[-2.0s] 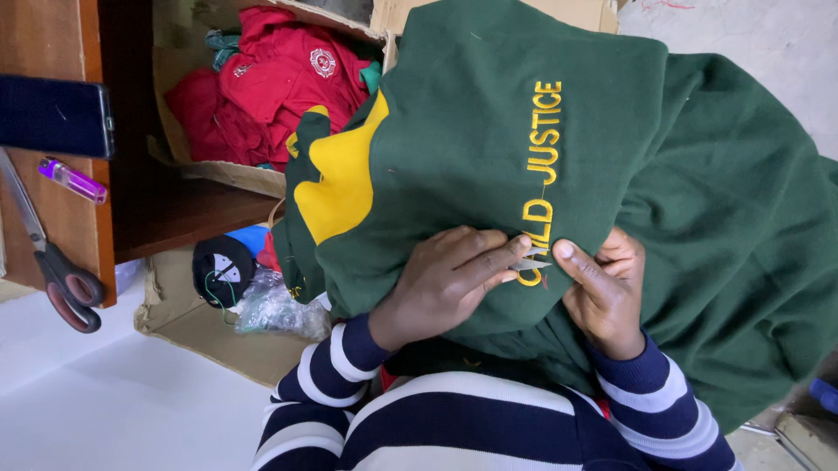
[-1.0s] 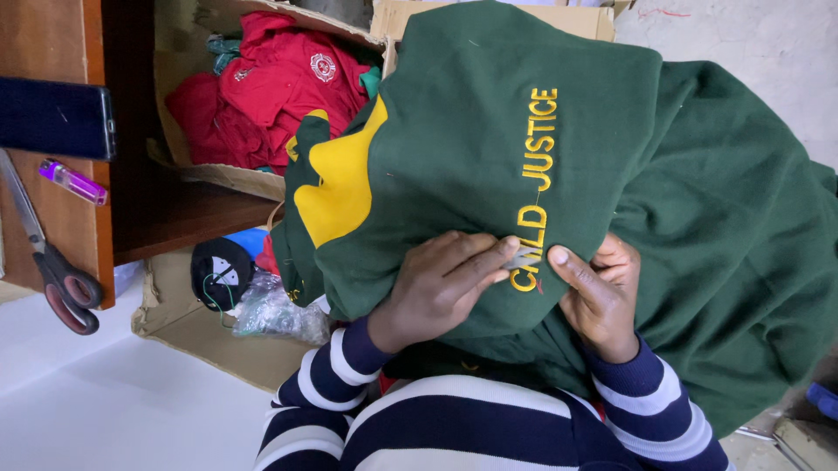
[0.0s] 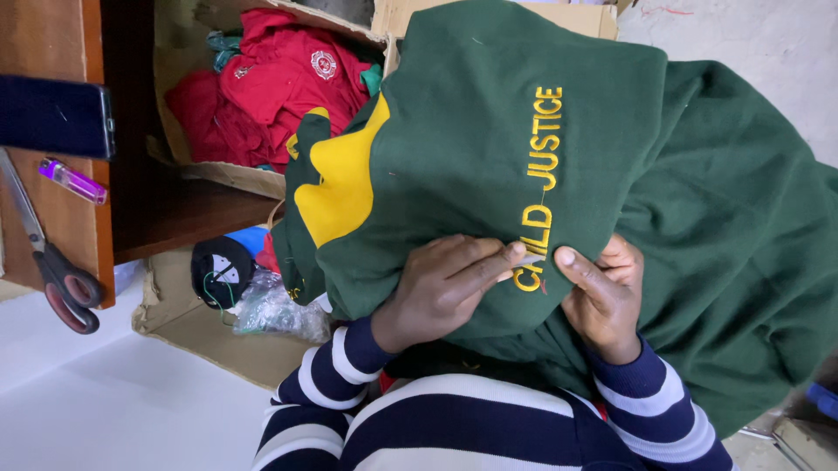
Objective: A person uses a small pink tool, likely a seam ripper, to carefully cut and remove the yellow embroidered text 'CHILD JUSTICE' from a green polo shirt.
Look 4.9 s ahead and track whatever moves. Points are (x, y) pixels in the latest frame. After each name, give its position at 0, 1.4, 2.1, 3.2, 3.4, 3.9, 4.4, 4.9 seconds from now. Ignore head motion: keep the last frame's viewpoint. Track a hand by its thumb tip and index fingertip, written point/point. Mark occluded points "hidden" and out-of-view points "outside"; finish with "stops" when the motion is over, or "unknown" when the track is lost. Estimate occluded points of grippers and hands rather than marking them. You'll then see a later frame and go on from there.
small pink thread snips: (517, 262) (516, 262) (518, 262) (517, 258) (519, 264) (519, 265) (518, 264) (501, 308)
left hand: (509, 275)/(526, 254) (513, 281)/(528, 249) (518, 280)/(529, 249) (512, 274)/(524, 253) (514, 280)/(526, 258) (520, 282)/(530, 256) (515, 277)/(527, 256) (519, 336)/(527, 272)
right hand: (563, 259)/(563, 255) (561, 263)/(561, 255) (563, 263)/(564, 254) (564, 265)/(564, 261) (564, 264)/(564, 256) (565, 268)/(564, 258) (565, 271)/(563, 261) (586, 227)/(568, 202)

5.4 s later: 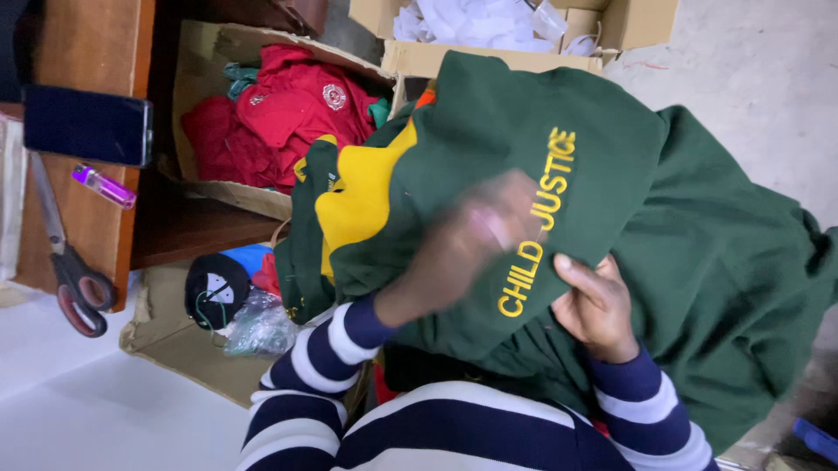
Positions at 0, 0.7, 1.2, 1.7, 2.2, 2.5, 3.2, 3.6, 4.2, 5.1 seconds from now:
small pink thread snips: (494, 226) (512, 237) (513, 236) (525, 242) (516, 234) (510, 234) (513, 233) (516, 235) (512, 233) (504, 235)
left hand: (488, 230)/(505, 222) (513, 258)/(524, 229) (512, 255)/(524, 229) (522, 257)/(534, 235) (517, 249)/(523, 227) (507, 242)/(518, 223) (511, 246)/(519, 226) (514, 251)/(525, 233) (520, 260)/(535, 226) (517, 260)/(538, 230)
right hand: (561, 264)/(559, 234) (557, 259)/(559, 246) (559, 255)/(559, 242) (560, 256)/(558, 250) (552, 265)/(554, 254) (552, 267)/(556, 252) (549, 264)/(554, 251) (548, 270)/(549, 260) (570, 233)/(578, 210) (567, 233)/(577, 218)

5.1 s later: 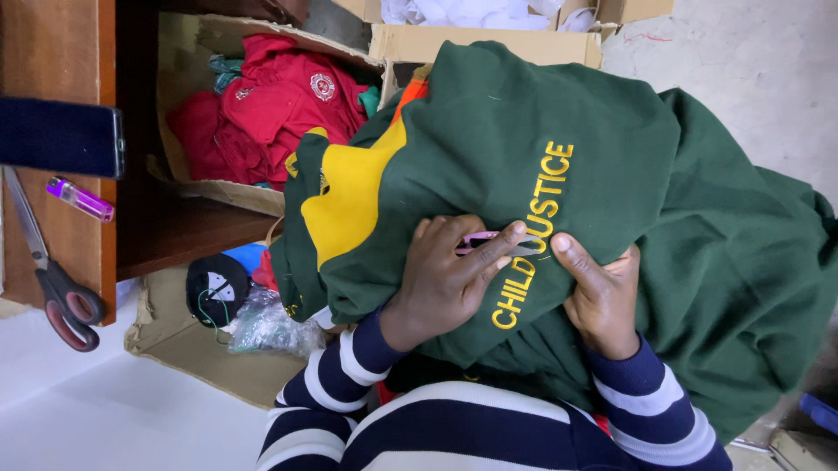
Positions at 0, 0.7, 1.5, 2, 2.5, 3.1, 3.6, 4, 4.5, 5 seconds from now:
green polo shirt with yellow collar and CHILD JUSTICE lettering: (526, 253) (526, 253) (523, 255) (524, 254) (524, 254) (524, 255) (524, 256) (526, 257) (524, 263) (519, 283)
small pink thread snips: (490, 242) (488, 240) (488, 239) (491, 239) (490, 225) (488, 228) (489, 229) (488, 228) (513, 263) (500, 284)
left hand: (504, 267)/(525, 237) (503, 264)/(523, 235) (500, 256)/(521, 237) (495, 256)/(518, 239) (498, 250)/(515, 220) (498, 249)/(520, 221) (496, 247)/(518, 227) (495, 245)/(520, 224) (502, 277)/(543, 263) (510, 307)/(529, 265)
right hand: (557, 237)/(566, 220) (557, 236)/(567, 217) (552, 238)/(563, 216) (550, 246)/(565, 219) (551, 264)/(564, 211) (544, 267)/(558, 212) (540, 271)/(555, 221) (541, 272)/(553, 222) (584, 252)/(583, 227) (562, 285)/(560, 232)

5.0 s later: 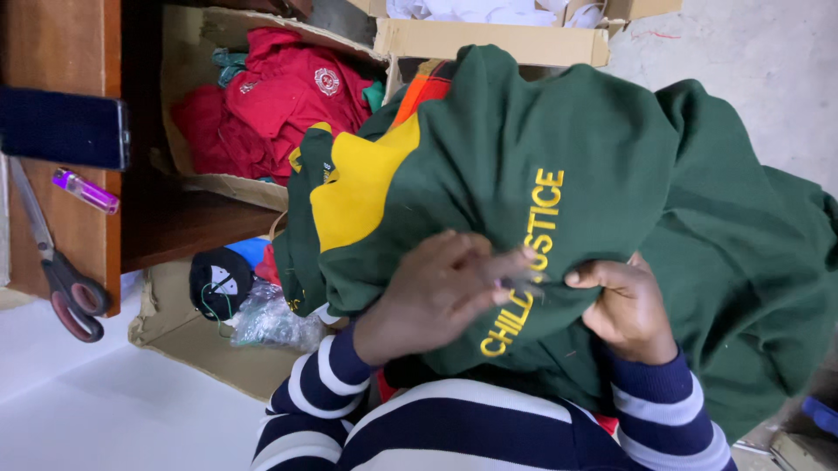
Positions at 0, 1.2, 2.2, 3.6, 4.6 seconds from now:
small pink thread snips: (505, 279) (496, 222) (496, 221) (506, 228) (511, 229)
left hand: (515, 302)/(535, 260) (512, 249)/(529, 216) (510, 243)/(529, 224) (517, 249)/(540, 223) (523, 249)/(546, 231)
right hand: (567, 281)/(566, 228) (567, 269)/(572, 225) (560, 268)/(563, 227) stops

